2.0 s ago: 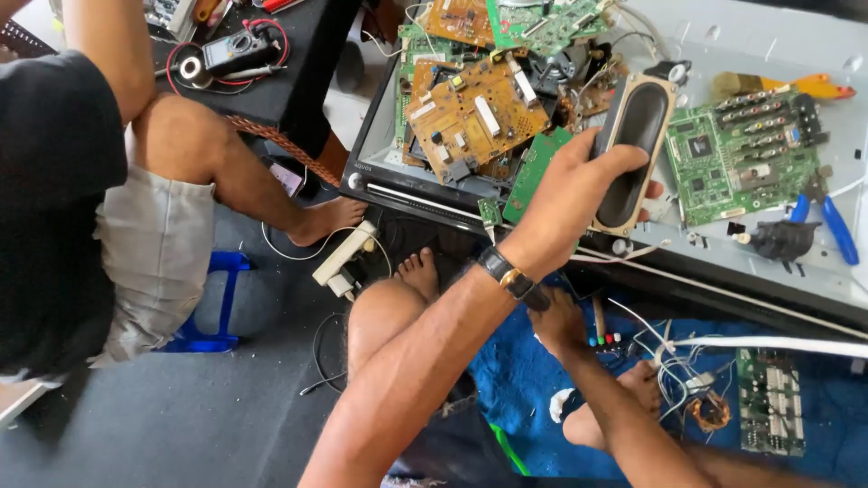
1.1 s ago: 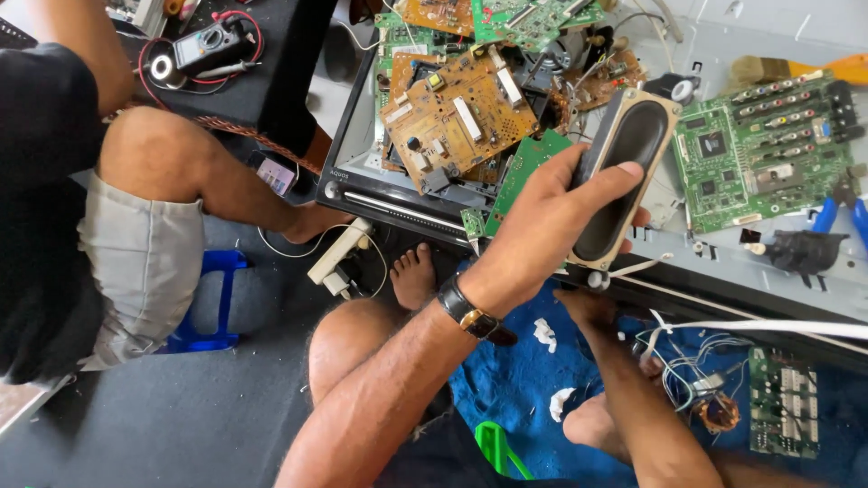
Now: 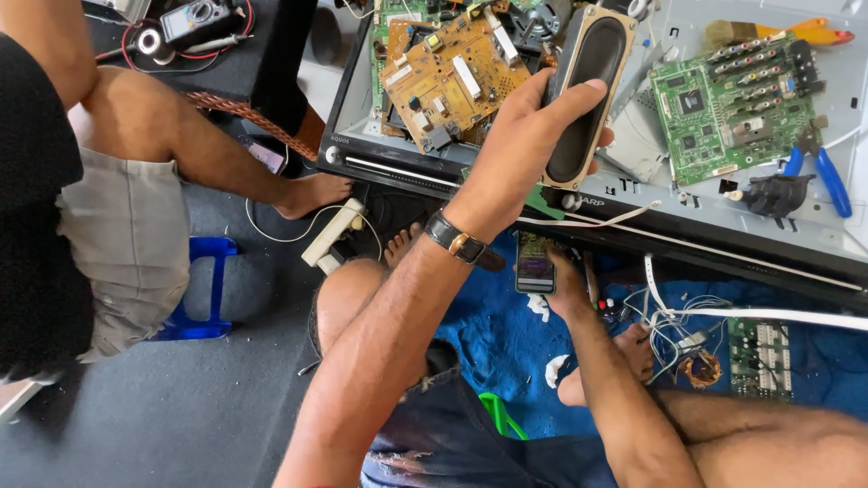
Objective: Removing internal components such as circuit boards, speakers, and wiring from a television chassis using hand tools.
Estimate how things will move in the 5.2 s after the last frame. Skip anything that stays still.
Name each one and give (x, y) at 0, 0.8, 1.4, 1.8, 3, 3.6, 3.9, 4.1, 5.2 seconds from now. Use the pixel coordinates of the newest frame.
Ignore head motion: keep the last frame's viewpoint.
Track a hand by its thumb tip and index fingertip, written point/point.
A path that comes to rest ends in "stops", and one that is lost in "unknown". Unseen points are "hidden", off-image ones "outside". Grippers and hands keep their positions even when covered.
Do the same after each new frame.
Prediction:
right hand: (550, 245)/(533, 248) (557, 266)/(550, 255) (562, 256)/(551, 253) (560, 249)/(559, 244) (553, 264)/(550, 259) (547, 265)/(543, 263) (553, 263)/(553, 253) (553, 262)/(553, 253) (557, 259)/(543, 254)

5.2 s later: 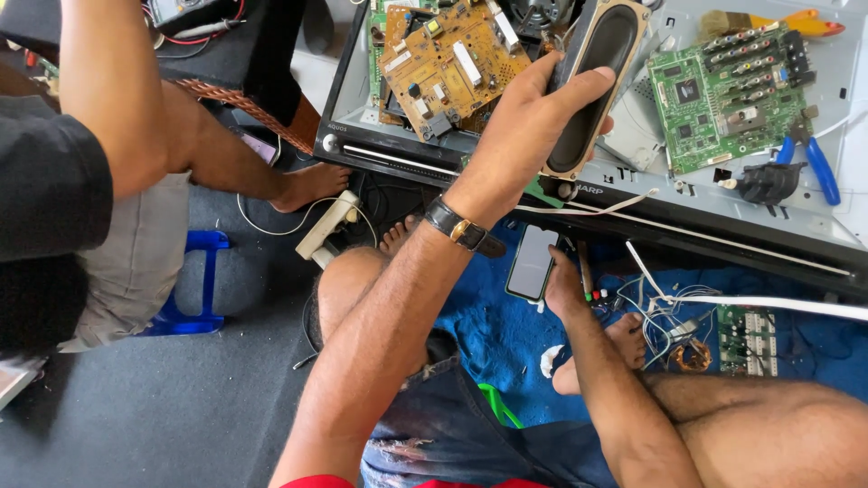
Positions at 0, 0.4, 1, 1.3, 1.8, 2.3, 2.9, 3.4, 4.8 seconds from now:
smartphone: (532, 262) (533, 259) (536, 258) (538, 259) (540, 255) (541, 254) (546, 248) (549, 238) (542, 252)
right hand: (552, 249)/(538, 245) (555, 245)/(540, 243) (560, 248)/(547, 244) (560, 249)/(547, 245) (563, 248)/(554, 240) (565, 248)/(560, 240) (566, 257)/(567, 239) (564, 254)/(567, 246) (550, 251)/(557, 236)

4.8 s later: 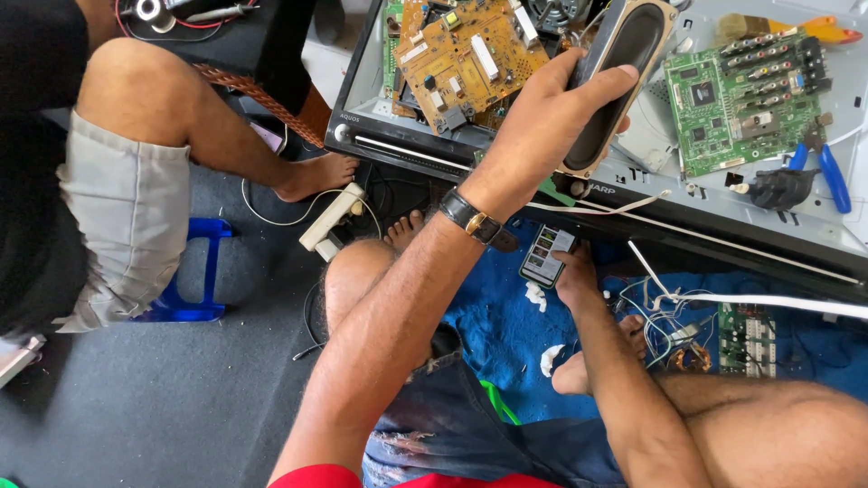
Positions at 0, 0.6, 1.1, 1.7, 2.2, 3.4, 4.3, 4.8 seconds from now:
right hand: (556, 254)/(563, 239) (558, 250)/(565, 237) (561, 238)/(566, 237) (555, 254)/(558, 246) (557, 247)/(561, 247) (546, 244)/(569, 244) (540, 253)/(575, 241) (537, 251)/(579, 240)

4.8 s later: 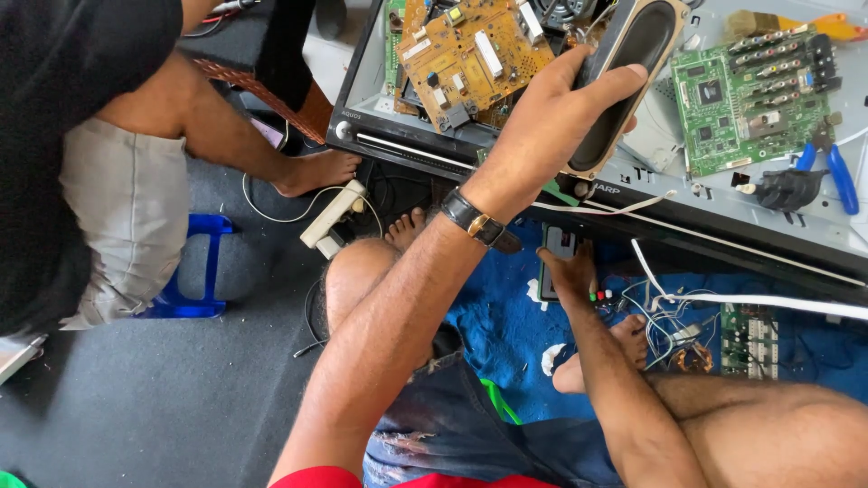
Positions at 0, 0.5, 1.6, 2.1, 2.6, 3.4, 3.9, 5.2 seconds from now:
oblong TV speaker: (627, 83) (629, 81) (612, 51) (631, 47) (658, 39) (656, 72) (656, 66) (644, 71)
smartphone: (556, 263) (557, 262) hidden hidden (595, 241) stops
red-handled screwdriver: hidden hidden hidden hidden hidden hidden (717, 89) (765, 152)
left hand: (626, 79)/(628, 72) (627, 79)/(629, 71) (612, 46)/(618, 69) (628, 41)/(630, 75) (661, 32)/(660, 29) (656, 54)/(680, 66) (657, 52)/(669, 46) (625, 23)/(661, 43)
right hand: (540, 250)/(581, 239) (541, 249)/(577, 244) (535, 232)/(550, 223) (535, 240)/(551, 217) (560, 289)/(566, 270) (812, 120)/(780, 119) (725, 126)/(693, 115) (823, 161)/(826, 134)

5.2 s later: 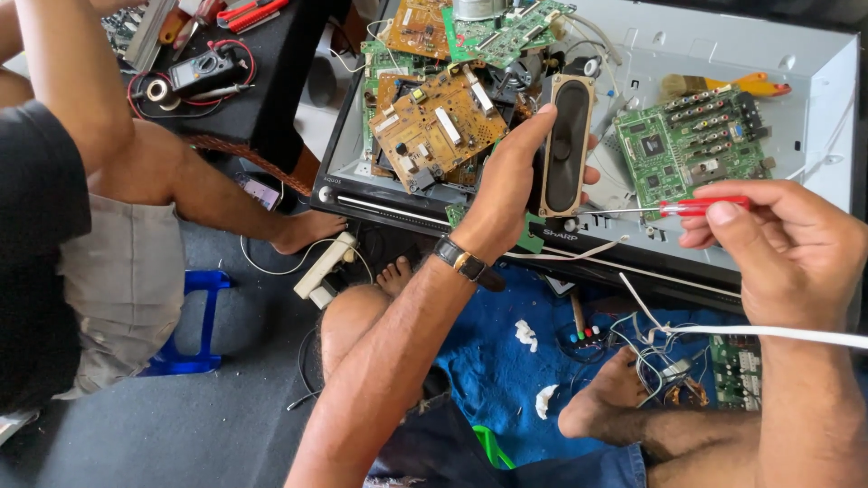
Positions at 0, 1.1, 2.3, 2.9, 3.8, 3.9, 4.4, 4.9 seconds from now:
oblong TV speaker: (567, 145) (568, 145) (550, 135) (562, 148) (571, 145) (574, 145) (581, 149) (584, 152)
red-handled screwdriver: (671, 207) (659, 228) (662, 229) (636, 245) (602, 247) stops
left hand: (543, 113)/(581, 121) (545, 114)/(581, 119) (521, 104)/(563, 105) (551, 121)/(561, 146) (566, 129)/(570, 145) (570, 131)/(572, 145) (577, 139)/(577, 151) (581, 142)/(579, 150)
right hand: (715, 215)/(714, 193) (663, 242)/(678, 213) (666, 235)/(675, 215) (621, 246)/(621, 227) (608, 241)/(603, 234) (606, 239)/(603, 234) (603, 244)/(589, 249) (610, 240)/(591, 254)

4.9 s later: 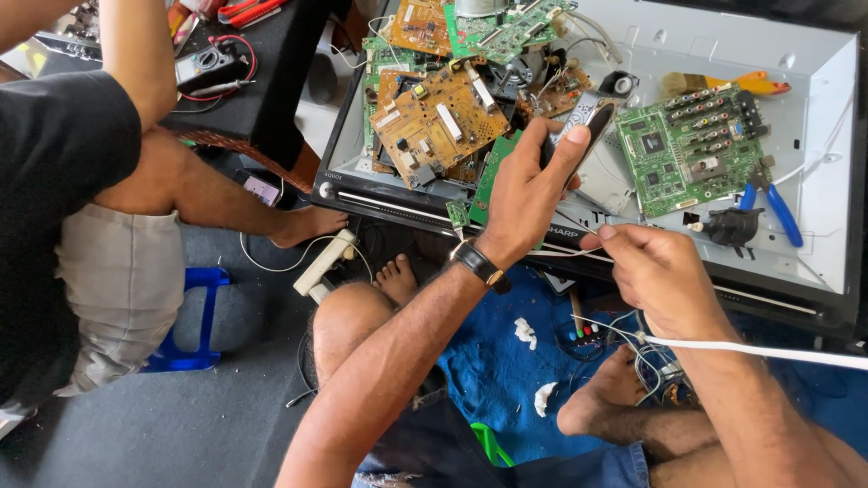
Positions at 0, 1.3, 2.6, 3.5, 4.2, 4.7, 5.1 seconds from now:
oblong TV speaker: (580, 146) (603, 223) (601, 212) (607, 215) (594, 231) (588, 236) (589, 237)
red-handled screwdriver: (599, 236) (728, 193) (710, 181) (733, 187) (702, 187) (687, 194) (691, 190)
left hand: (577, 136)/(575, 145) (612, 169)/(631, 220) (607, 172)/(622, 204) (618, 171)/(626, 208) (647, 182)/(613, 233) (643, 196)/(607, 222) (646, 200)/(602, 228)
right hand: (607, 235)/(588, 249) (692, 195)/(688, 160) (688, 192)/(700, 175) (684, 201)/(709, 178) (669, 203)/(678, 186) (667, 205)/(665, 197) (671, 208)/(667, 202)

